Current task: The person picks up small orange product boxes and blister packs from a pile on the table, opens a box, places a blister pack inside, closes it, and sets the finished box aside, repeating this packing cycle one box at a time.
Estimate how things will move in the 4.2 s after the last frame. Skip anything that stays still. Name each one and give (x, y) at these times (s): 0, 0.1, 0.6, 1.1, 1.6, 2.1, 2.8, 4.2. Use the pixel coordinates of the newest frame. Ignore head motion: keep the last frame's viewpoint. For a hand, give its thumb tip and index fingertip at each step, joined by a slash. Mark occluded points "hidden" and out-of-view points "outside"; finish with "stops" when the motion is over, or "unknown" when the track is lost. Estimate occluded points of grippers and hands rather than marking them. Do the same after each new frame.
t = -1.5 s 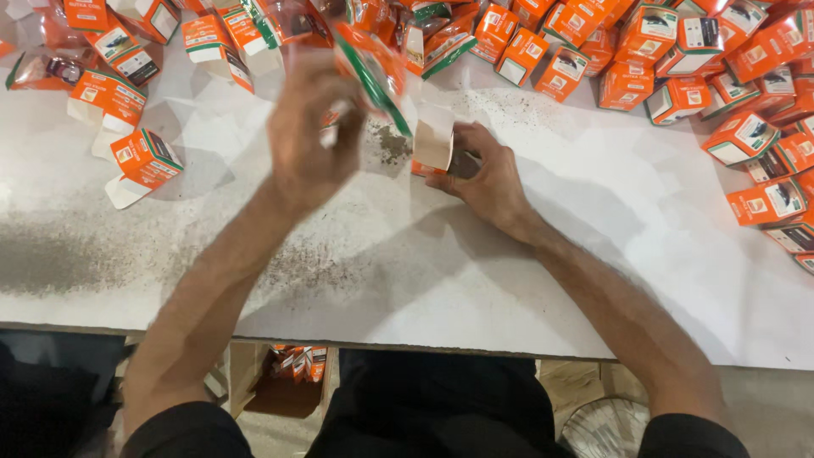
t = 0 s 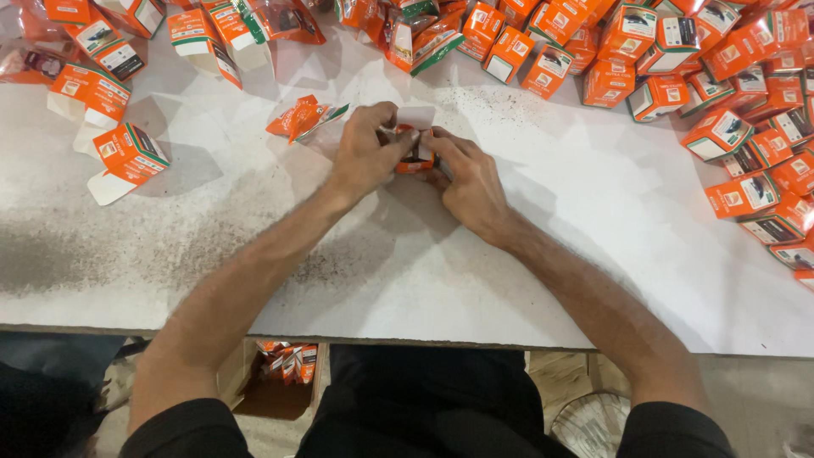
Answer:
small orange product box: (413, 146) (415, 144) (418, 152) (419, 150) (413, 151) (544, 24) stops
small orange product box: (201, 42) (201, 42) (201, 42) (201, 42) (201, 42) (305, 97) (415, 157) (407, 154)
orange and green plastic pack: (305, 120) (305, 120) (305, 120) (305, 120) (305, 120) (305, 120) (350, 142) (406, 158)
left hand: (413, 135)/(405, 134) (408, 136)/(408, 130) (408, 171)/(415, 142) (402, 172)/(410, 161) (396, 192)/(411, 159) (225, 32)/(220, 33) (334, 154)/(348, 133) (400, 141)/(390, 141)
right hand: (429, 176)/(425, 141) (430, 174)/(426, 142) (424, 173)/(441, 138) (428, 179)/(426, 149) (428, 173)/(432, 161) (412, 161)/(441, 96) (408, 180)/(415, 134) (419, 183)/(412, 147)

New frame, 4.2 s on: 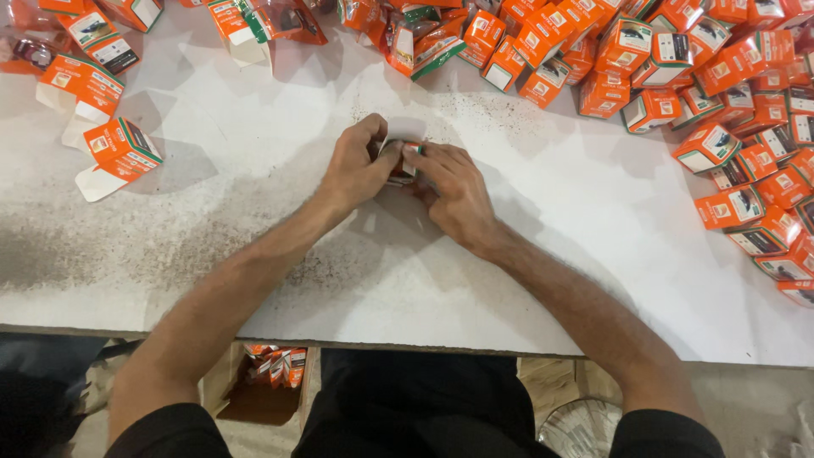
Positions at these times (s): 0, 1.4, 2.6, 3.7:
small orange product box: (404, 158) (440, 123) (444, 101) (444, 101)
small orange product box: (238, 28) (238, 28) (428, 159) (401, 165)
orange and green plastic pack: (407, 41) (407, 41) (382, 49) (402, 169)
left hand: (397, 145)/(387, 144) (343, 129)/(355, 102) (371, 82)/(390, 48) (386, 184)/(402, 154)
right hand: (416, 188)/(410, 151) (448, 143)/(460, 127) (415, 181)/(424, 131) (407, 191)/(407, 143)

